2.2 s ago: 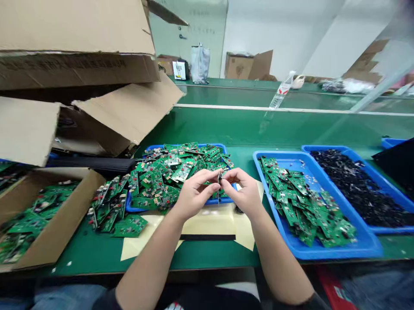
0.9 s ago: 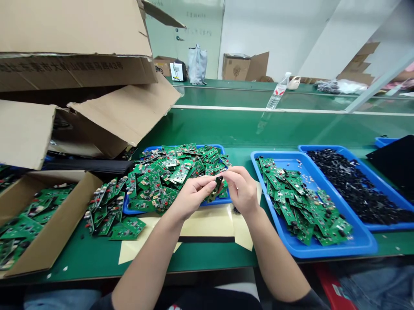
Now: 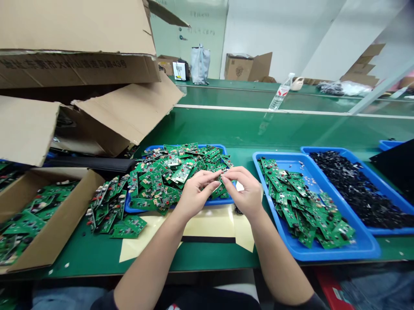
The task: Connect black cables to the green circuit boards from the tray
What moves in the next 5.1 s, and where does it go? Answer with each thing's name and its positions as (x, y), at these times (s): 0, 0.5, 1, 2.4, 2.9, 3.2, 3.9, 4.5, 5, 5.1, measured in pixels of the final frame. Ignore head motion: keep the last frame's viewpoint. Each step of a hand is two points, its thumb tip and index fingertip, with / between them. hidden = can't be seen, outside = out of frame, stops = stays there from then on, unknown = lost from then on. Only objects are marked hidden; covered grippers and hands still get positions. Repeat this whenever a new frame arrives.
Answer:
green circuit board: (219, 179) (219, 180) (221, 181) (218, 190) (285, 184) (298, 189) hidden hidden hidden hidden
black foam strip: (208, 238) (208, 238) (208, 238) (208, 238) (208, 238) (208, 238) (208, 238) (190, 245) (189, 247) (218, 231)
yellow backing sheet: (209, 224) (209, 224) (209, 224) (209, 224) (209, 224) (209, 224) (209, 224) (209, 224) (198, 234) (198, 234)
left hand: (219, 183)/(224, 173) (219, 182)/(222, 169) (220, 184)/(223, 172) (220, 176)/(219, 192) (220, 179)/(223, 175) (216, 237)/(220, 228) (229, 243)/(232, 241) (232, 243)/(236, 238) (236, 237)/(237, 241) (226, 229)/(228, 233)
right hand: (226, 179)/(221, 181) (224, 183)/(218, 176) (226, 180)/(226, 185) (223, 177)/(217, 179) (287, 176)/(277, 178) (313, 185)/(310, 179) (242, 245)/(238, 241) (235, 240)/(236, 245) (236, 237)/(236, 242) (238, 233)/(240, 239)

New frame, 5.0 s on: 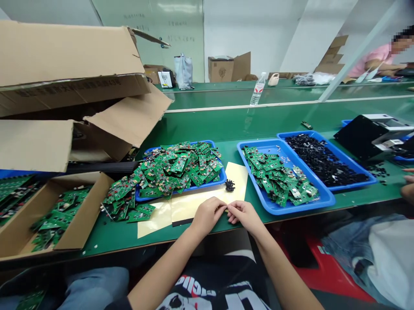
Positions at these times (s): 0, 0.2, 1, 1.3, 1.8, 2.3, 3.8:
black foam strip: (190, 220) (212, 205) (126, 240) (204, 217) (224, 196) (233, 178) (224, 165)
green circuit board: hidden hidden hidden hidden hidden (177, 165) (204, 169)
yellow backing sheet: (196, 208) (196, 209) (206, 200) stops
left hand: (225, 207)/(227, 210) (217, 201)/(219, 204) (128, 182)/(134, 179) (196, 202)/(198, 196) (196, 186)/(200, 181) (182, 166)/(180, 158) (209, 164)/(209, 164)
right hand: (225, 206)/(227, 211) (227, 204)/(230, 210) (235, 202)/(236, 206) (229, 198)/(229, 194) (225, 199)/(223, 205) (233, 163)/(231, 167) (215, 160)/(214, 167)

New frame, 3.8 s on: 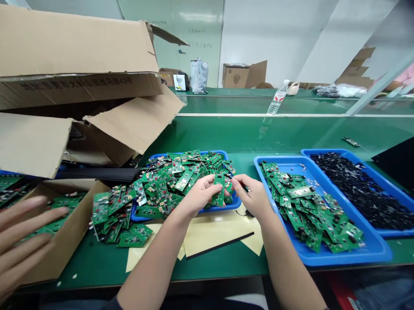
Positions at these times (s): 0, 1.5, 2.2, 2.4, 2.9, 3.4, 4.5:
black foam strip: (243, 188) (227, 184) (230, 175) (228, 176) (241, 165) (235, 179) (239, 176)
left hand: (226, 186)/(224, 185) (222, 179)/(222, 187) (228, 180)/(223, 191) (227, 180)/(223, 193) (221, 176)/(224, 190) (226, 185)/(229, 171) (226, 188)/(231, 175)
right hand: (233, 181)/(231, 188) (227, 186)/(226, 191) (231, 179)/(225, 177) (233, 181)/(225, 174) (250, 179)/(254, 167) (243, 182)/(238, 175) (233, 187)/(231, 188)

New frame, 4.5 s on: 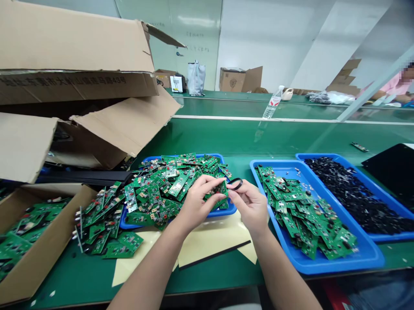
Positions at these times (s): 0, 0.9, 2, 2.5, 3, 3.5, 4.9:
black foam strip: (236, 183) (223, 209) (243, 230) (245, 235) (245, 228) (227, 186) (235, 180)
green circuit board: (219, 192) (213, 188) (225, 188) (226, 192) (223, 202) (213, 198) (222, 191)
left hand: (223, 194)/(228, 180) (216, 190)/(220, 178) (222, 191)/(225, 178) (224, 198)/(228, 182) (224, 201)/(233, 189) (219, 187)/(225, 193) (222, 197)/(227, 183)
right hand: (230, 193)/(228, 195) (251, 195)/(240, 198) (229, 196)/(228, 210) (226, 197)/(231, 212) (228, 192)/(230, 202) (229, 190)/(224, 189) (233, 191)/(232, 195)

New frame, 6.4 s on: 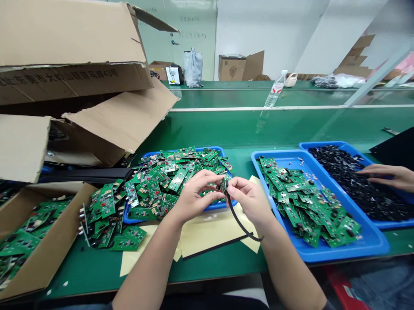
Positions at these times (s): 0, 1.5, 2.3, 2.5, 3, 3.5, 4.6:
black foam strip: (237, 220) (249, 191) (241, 210) (252, 191) (305, 178) (227, 192) (226, 195)
green circuit board: (223, 186) (208, 185) (222, 204) (242, 196) (295, 191) hidden hidden
green circuit board: hidden hidden hidden hidden (193, 175) (211, 169) (207, 181)
left hand: (224, 195)/(227, 179) (213, 183)/(214, 181) (222, 190)/(223, 189) (215, 181)/(214, 171) (198, 173)/(200, 174) (204, 170)/(199, 169) (222, 185)/(216, 176)
right hand: (227, 188)/(229, 195) (241, 176)/(242, 179) (223, 202)/(237, 192) (244, 194)/(257, 187) (291, 177)/(300, 176) (216, 182)/(223, 178) (221, 186)/(217, 184)

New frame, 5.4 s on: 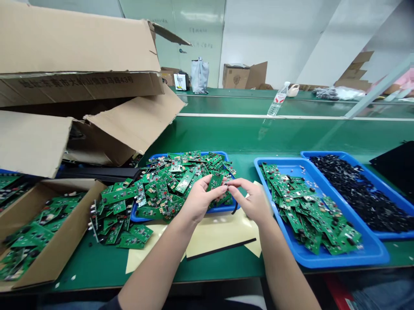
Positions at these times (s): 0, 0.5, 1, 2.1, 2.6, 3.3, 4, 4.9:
black foam strip: (235, 205) (231, 188) (227, 184) (226, 182) (225, 179) (238, 181) (233, 181) (234, 180)
green circuit board: (216, 183) (217, 188) (222, 192) (223, 191) (223, 191) (223, 189) (229, 193) (226, 190)
left hand: (230, 187)/(225, 182) (222, 178)/(220, 185) (226, 188)/(230, 192) (225, 184)/(223, 194) (225, 184)/(222, 194) (220, 181)/(220, 191) (230, 190)/(238, 186) (231, 195)/(230, 184)
right hand: (231, 187)/(227, 186) (233, 188)/(230, 193) (230, 188)/(228, 195) (230, 186)/(228, 190) (230, 185)/(224, 180) (234, 187)/(249, 163) (234, 184)/(233, 185) (235, 186)/(234, 189)

